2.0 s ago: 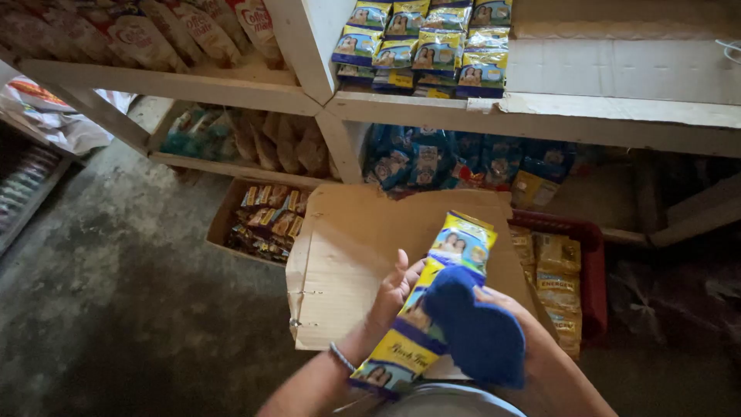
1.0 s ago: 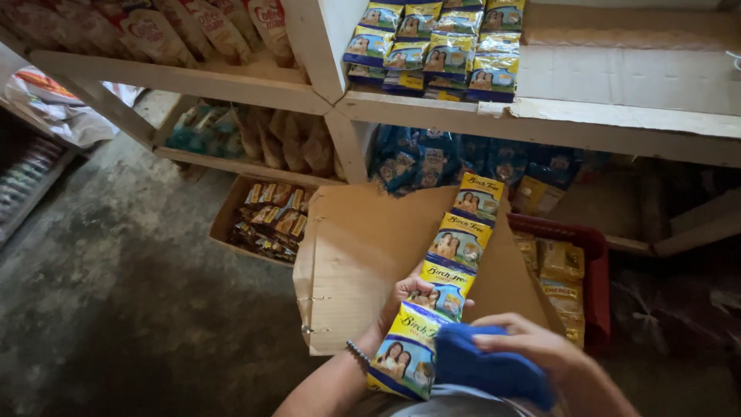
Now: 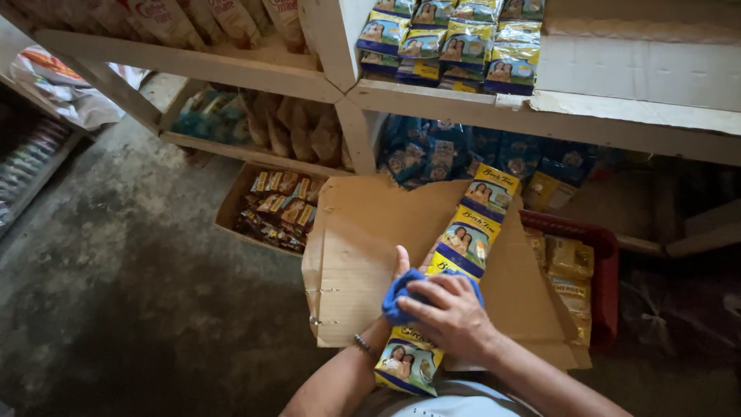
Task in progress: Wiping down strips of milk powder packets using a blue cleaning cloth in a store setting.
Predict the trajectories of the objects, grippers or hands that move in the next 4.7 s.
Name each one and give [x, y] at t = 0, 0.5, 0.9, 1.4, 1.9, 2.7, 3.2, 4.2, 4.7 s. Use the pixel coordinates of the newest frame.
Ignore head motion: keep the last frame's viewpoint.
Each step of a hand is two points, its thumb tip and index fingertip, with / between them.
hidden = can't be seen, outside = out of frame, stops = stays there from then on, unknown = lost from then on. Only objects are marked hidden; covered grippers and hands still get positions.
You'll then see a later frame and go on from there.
strip of yellow Birch Tree milk powder packets: [446, 276] [446, 278] [449, 273] [444, 278] [444, 282] [443, 276] [446, 274] [452, 278] [464, 281]
blue cleaning cloth: [419, 294] [457, 225] [414, 301] [452, 232] [441, 264] [466, 262] [432, 292] [440, 265] [554, 291]
left hand: [396, 256]/[426, 264] [393, 252]/[442, 248] [395, 251]/[426, 260] [414, 253]/[450, 257] [414, 264]/[416, 254] [414, 256]/[450, 253] [405, 250]/[444, 249] [431, 277]/[414, 246] [448, 261]/[470, 247]
right hand: [408, 321]/[399, 302] [451, 236]/[456, 213] [402, 331]/[394, 303] [444, 244]/[445, 224] [437, 281]/[439, 258] [462, 286]/[466, 258] [423, 316]/[423, 290] [439, 276]/[441, 255] [542, 270]/[548, 282]

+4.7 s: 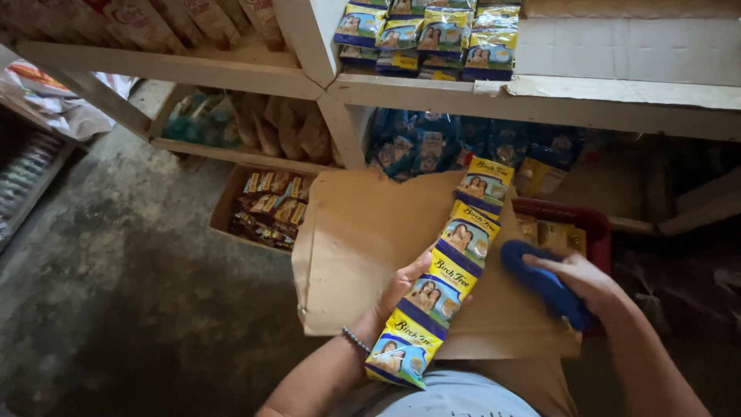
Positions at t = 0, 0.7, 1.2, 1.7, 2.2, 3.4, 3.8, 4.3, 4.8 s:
blue cleaning cloth: [542, 280] [542, 320] [465, 237] [434, 271] [454, 230] [446, 230] [421, 297] [469, 236] [430, 260]
left hand: [431, 257]/[454, 240] [453, 245]/[487, 257] [427, 226]/[467, 254] [418, 241]/[452, 262] [418, 246]/[459, 258] [411, 247]/[454, 259] [404, 233]/[452, 249] [408, 242]/[457, 254] [414, 238]/[446, 247]
right hand: [528, 260]/[536, 272] [523, 307]/[531, 286] [471, 255]/[475, 222] [428, 291]/[416, 272] [451, 247]/[452, 221] [441, 245]/[443, 221] [420, 324]/[407, 297] [466, 251]/[467, 225] [424, 279]/[418, 258]

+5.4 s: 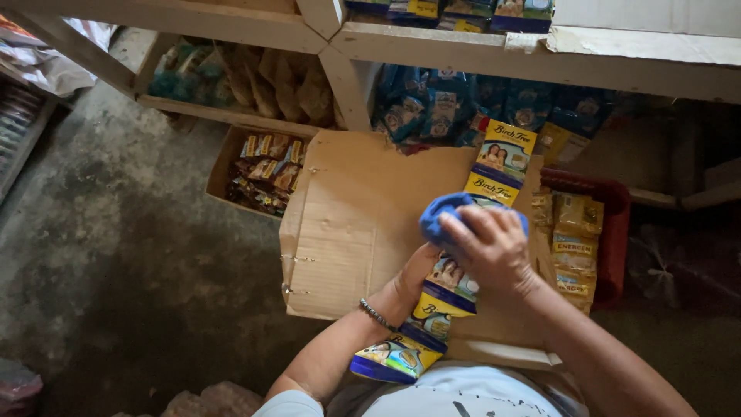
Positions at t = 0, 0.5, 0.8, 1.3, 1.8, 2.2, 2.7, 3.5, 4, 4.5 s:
blue cleaning cloth: [454, 220] [499, 227] [481, 212] [479, 210] [548, 291] [488, 327] [499, 354] [462, 211] [439, 247] [472, 186]
left hand: [444, 245]/[457, 238] [451, 226]/[483, 243] [451, 235]/[477, 248] [450, 238]/[473, 244] [450, 245]/[476, 243] [437, 231]/[455, 227] [442, 210]/[469, 216] [435, 214]/[455, 215] [412, 203]/[454, 218] [414, 208]/[465, 207]
right hand: [445, 238]/[439, 217] [495, 238]/[503, 211] [474, 229]/[481, 202] [475, 226]/[480, 199] [539, 257]/[524, 249] [485, 305]/[467, 285] [485, 335]/[473, 317] [453, 226]/[457, 199] [433, 271]/[421, 247] [467, 198]/[472, 172]

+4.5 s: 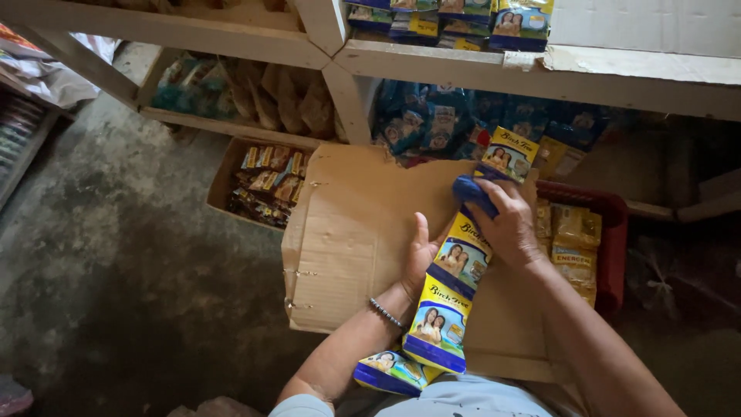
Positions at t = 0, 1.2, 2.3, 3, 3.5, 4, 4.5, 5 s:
blue cleaning cloth: [474, 195] [495, 216] [518, 221] [443, 247] [449, 215] [468, 195] [441, 282] [506, 206]
left hand: [417, 217]/[466, 215] [464, 230]/[468, 237] [448, 223]/[472, 225] [411, 213]/[454, 219] [415, 213]/[441, 206] [420, 212]/[465, 215] [414, 213]/[468, 210] [451, 228]/[478, 229]
right hand: [469, 207]/[474, 181] [493, 233]/[494, 208] [520, 235]/[523, 209] [433, 271]/[429, 244] [441, 236]/[436, 212] [458, 208]/[461, 185] [440, 307]/[430, 277] [501, 225]/[504, 200]

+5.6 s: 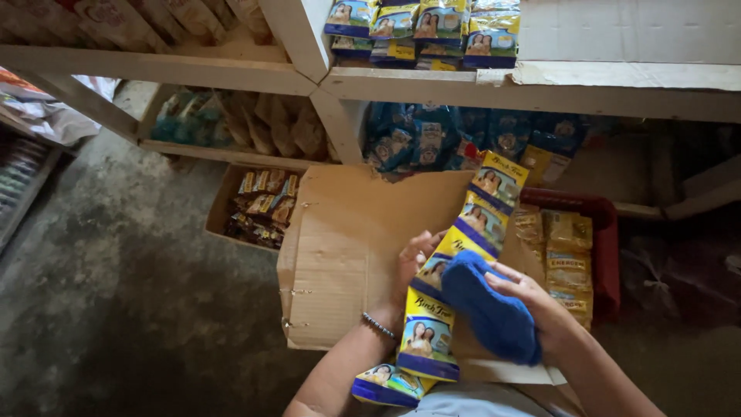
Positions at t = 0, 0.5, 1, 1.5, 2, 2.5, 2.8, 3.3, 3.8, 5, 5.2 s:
strip of yellow Birch Tree milk powder packets: [443, 276] [436, 279] [438, 283] [435, 283] [435, 285] [439, 284] [432, 284] [433, 285] [436, 284] [445, 290] [439, 293]
blue cleaning cloth: [489, 306] [475, 351] [479, 212] [423, 249] [432, 233] [459, 199] [424, 249] [427, 236] [462, 199] [520, 222] [498, 228]
left hand: [434, 241]/[464, 232] [402, 223]/[452, 222] [397, 225]/[449, 220] [405, 226]/[430, 222] [399, 229]/[429, 224] [390, 231]/[446, 222] [394, 230]/[438, 221] [392, 228]/[428, 230] [387, 228]/[445, 219] [452, 259]/[475, 225] [432, 222]/[470, 236]
right hand: [491, 281]/[475, 269] [463, 326]/[444, 311] [466, 215]/[469, 189] [420, 267]/[416, 242] [425, 250]/[418, 230] [454, 210]/[459, 190] [414, 268]/[410, 245] [421, 254]/[410, 236] [456, 210]/[459, 189] [510, 233]/[519, 209] [492, 239]/[499, 215]

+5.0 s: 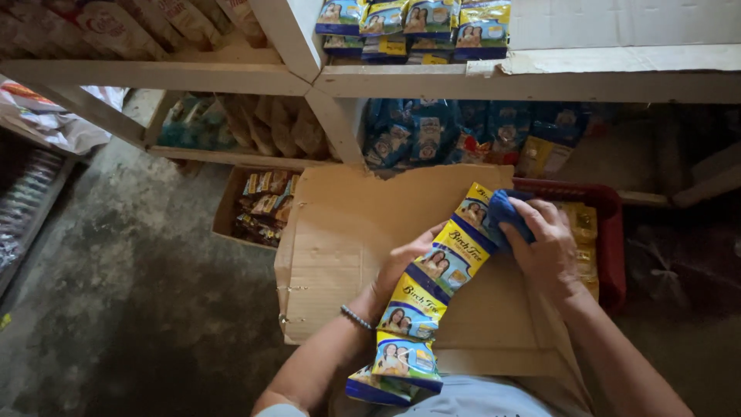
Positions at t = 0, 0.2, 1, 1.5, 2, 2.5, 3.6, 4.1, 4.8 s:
strip of yellow Birch Tree milk powder packets: [431, 284] [429, 287] [430, 299] [431, 302] [432, 302] [433, 303] [434, 303] [431, 303] [431, 297]
blue cleaning cloth: [508, 214] [485, 220] [442, 239] [481, 200] [453, 243] [490, 203] [485, 210] [519, 213] [533, 270]
left hand: [436, 253]/[461, 219] [420, 216]/[459, 229] [408, 225]/[451, 225] [441, 279]/[455, 242] [440, 278]/[447, 258] [443, 281]/[456, 239] [441, 280]/[453, 238] [444, 279]/[460, 233] [431, 257]/[456, 227]
right hand: [500, 225]/[507, 201] [480, 232]/[486, 208] [440, 257]/[432, 237] [476, 212]/[480, 192] [447, 261]/[441, 238] [484, 210]/[493, 192] [484, 225]/[483, 204] [518, 223]/[524, 206] [526, 232]/[498, 217]

